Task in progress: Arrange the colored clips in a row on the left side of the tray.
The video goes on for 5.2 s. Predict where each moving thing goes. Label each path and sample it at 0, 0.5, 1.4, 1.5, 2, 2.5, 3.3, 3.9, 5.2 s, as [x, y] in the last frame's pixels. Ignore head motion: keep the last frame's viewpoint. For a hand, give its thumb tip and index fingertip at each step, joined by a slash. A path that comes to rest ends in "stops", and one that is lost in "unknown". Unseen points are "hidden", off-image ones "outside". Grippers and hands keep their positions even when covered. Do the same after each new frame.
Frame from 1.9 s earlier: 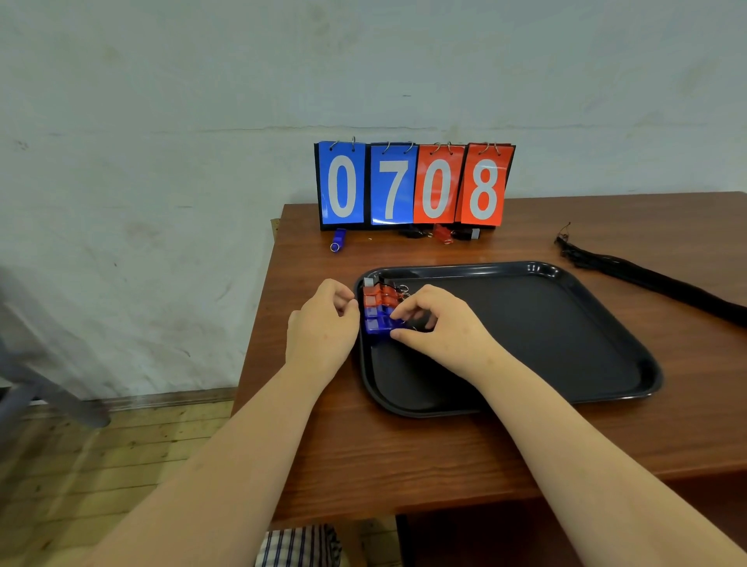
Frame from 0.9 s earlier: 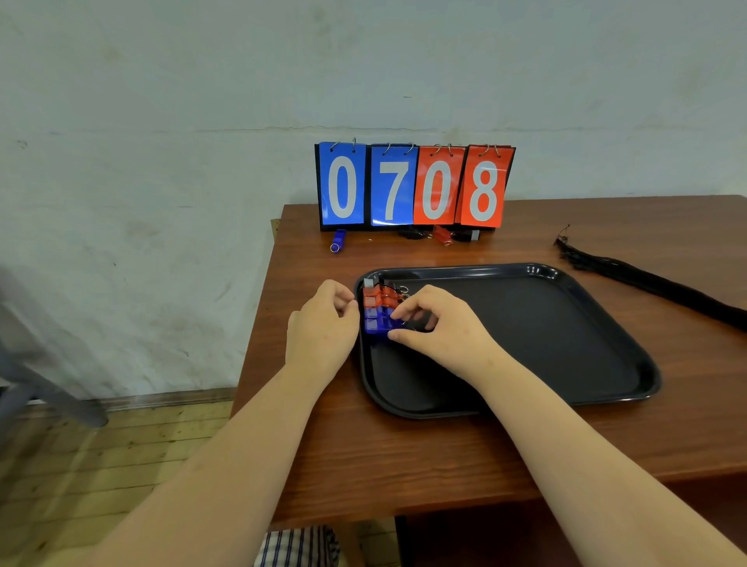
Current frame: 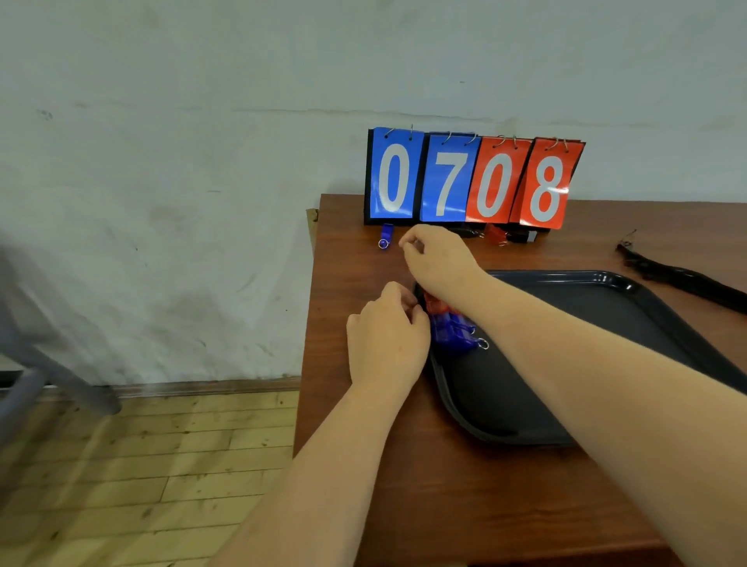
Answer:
blue whistle-shaped clip: [385, 235] [383, 231] [469, 263] [476, 295] [460, 346] [457, 353] stops
right hand: [407, 240]/[400, 239] [377, 245]/[378, 235] [475, 278]/[468, 252] [485, 308]/[478, 286] [470, 354]/[460, 328] [467, 364]/[464, 340] [465, 361]/[468, 339] [467, 357]/[469, 338] [474, 341]/[477, 330]

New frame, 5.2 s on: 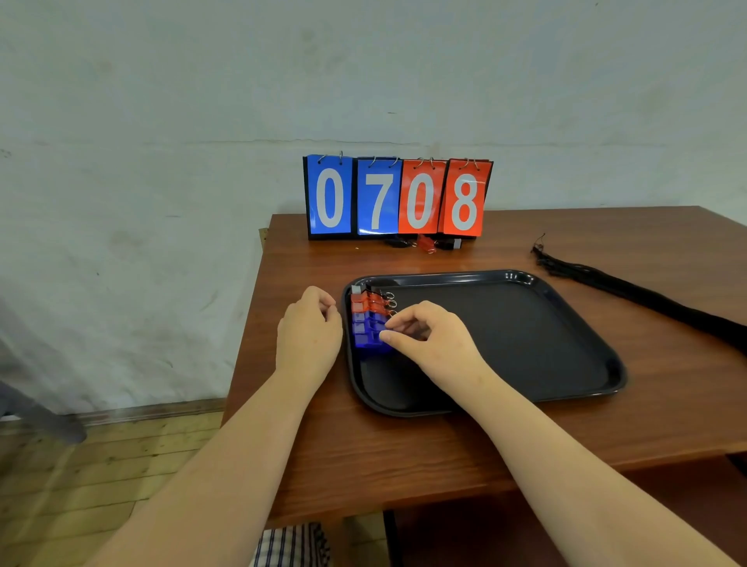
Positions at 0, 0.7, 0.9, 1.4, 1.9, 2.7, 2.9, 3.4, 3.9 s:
black whistle-shaped clip: [400, 243] [400, 243] [400, 243] [391, 241] [382, 254] [387, 323] [381, 329] [370, 354] [371, 356]
left hand: [332, 305]/[333, 301] [336, 297]/[333, 286] [335, 298]/[336, 290] [334, 297]/[328, 277] [336, 297]/[325, 274] [336, 299]/[326, 281] stops
right hand: [384, 332]/[388, 323] [405, 264]/[402, 256] [401, 251]/[405, 233] [392, 254]/[391, 230] [379, 260]/[378, 246] [395, 319]/[391, 313] [382, 336]/[385, 322] [371, 365]/[373, 344] [373, 368]/[374, 344]

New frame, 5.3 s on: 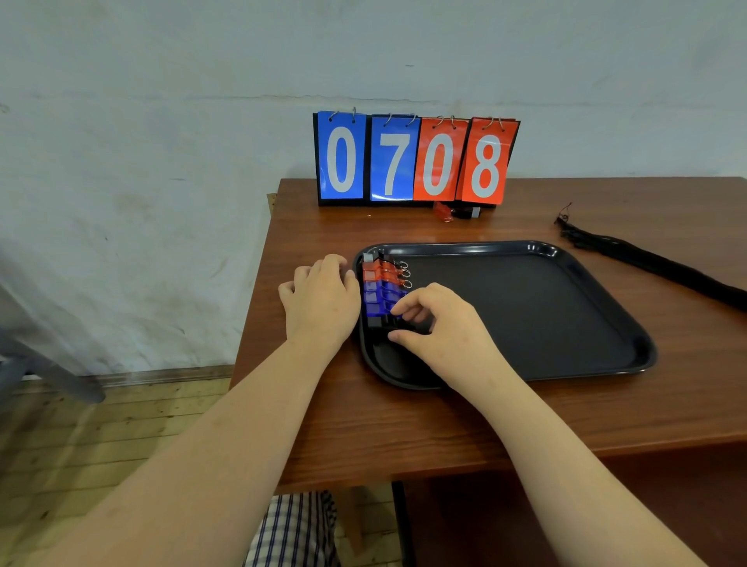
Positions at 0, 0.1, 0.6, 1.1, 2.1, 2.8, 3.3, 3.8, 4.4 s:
red whistle-shaped clip: [442, 210] [442, 210] [442, 210] [442, 210] [435, 214] [422, 219] [421, 294] [386, 327] [383, 336]
right hand: [389, 332]/[392, 312] [389, 333]/[393, 311] [389, 329]/[394, 308] [411, 284]/[409, 281] [422, 226]/[426, 213] [430, 216]/[431, 212] [426, 296]/[423, 290] [393, 333]/[399, 318] [390, 346]/[393, 325]

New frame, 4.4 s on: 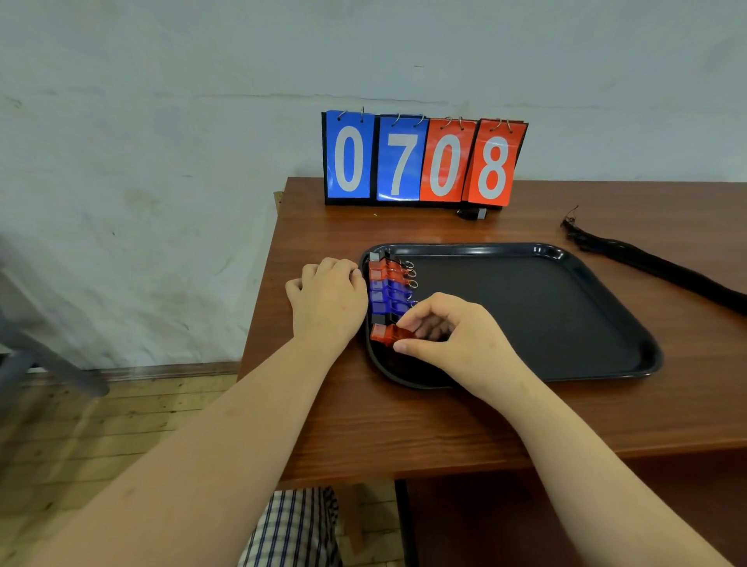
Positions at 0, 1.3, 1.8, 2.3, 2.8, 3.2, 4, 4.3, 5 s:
right hand: [396, 345]/[399, 324] [401, 346]/[401, 332] [401, 342]/[405, 321] [407, 329]/[409, 319] [408, 326]/[398, 316] [408, 327]/[397, 319] [415, 325]/[397, 327] [416, 323]/[401, 319] [471, 239]/[463, 226]

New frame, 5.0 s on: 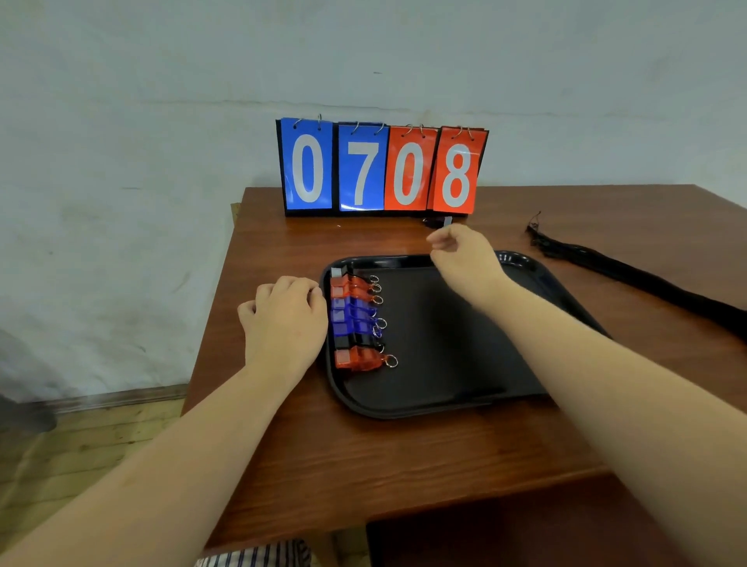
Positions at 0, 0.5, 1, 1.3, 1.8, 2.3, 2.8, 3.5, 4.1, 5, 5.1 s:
black whistle-shaped clip with gray tip: [439, 221] [431, 219] [429, 231] [421, 226] [403, 316] [399, 311] [402, 330] [365, 363] [363, 379] stops
right hand: [436, 250]/[428, 236] [433, 238]/[429, 218] [423, 240]/[421, 228] [408, 233]/[409, 223] [409, 305]/[404, 299] [400, 317]/[395, 296] [407, 308]/[393, 318] [376, 371]/[374, 348] [368, 390]/[371, 366] [361, 387]/[364, 365] [361, 387]/[364, 363]

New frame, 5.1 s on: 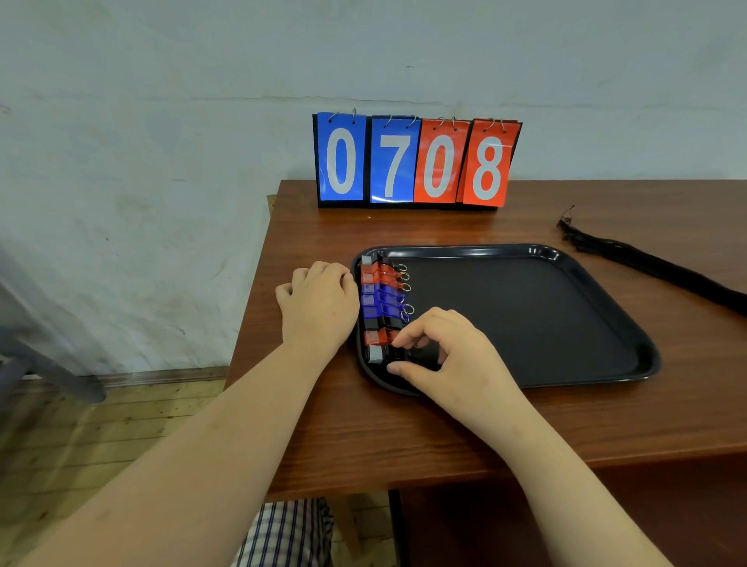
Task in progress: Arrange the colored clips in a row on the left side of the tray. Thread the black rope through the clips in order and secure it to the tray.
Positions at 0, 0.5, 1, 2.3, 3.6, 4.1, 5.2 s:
single black rope: hidden hidden hidden hidden outside outside [717, 323]
left hand: [342, 271]/[348, 272] [343, 270]/[347, 271] [342, 270]/[347, 272] [336, 256]/[346, 245] [642, 281]/[651, 266] [626, 276]/[661, 236] [526, 252]/[517, 263]
right hand: [389, 366]/[392, 344] [390, 365]/[393, 343] [390, 362]/[395, 342] [641, 299]/[641, 299] [671, 289]/[666, 287] [669, 273]/[667, 271] [642, 288]/[626, 290]

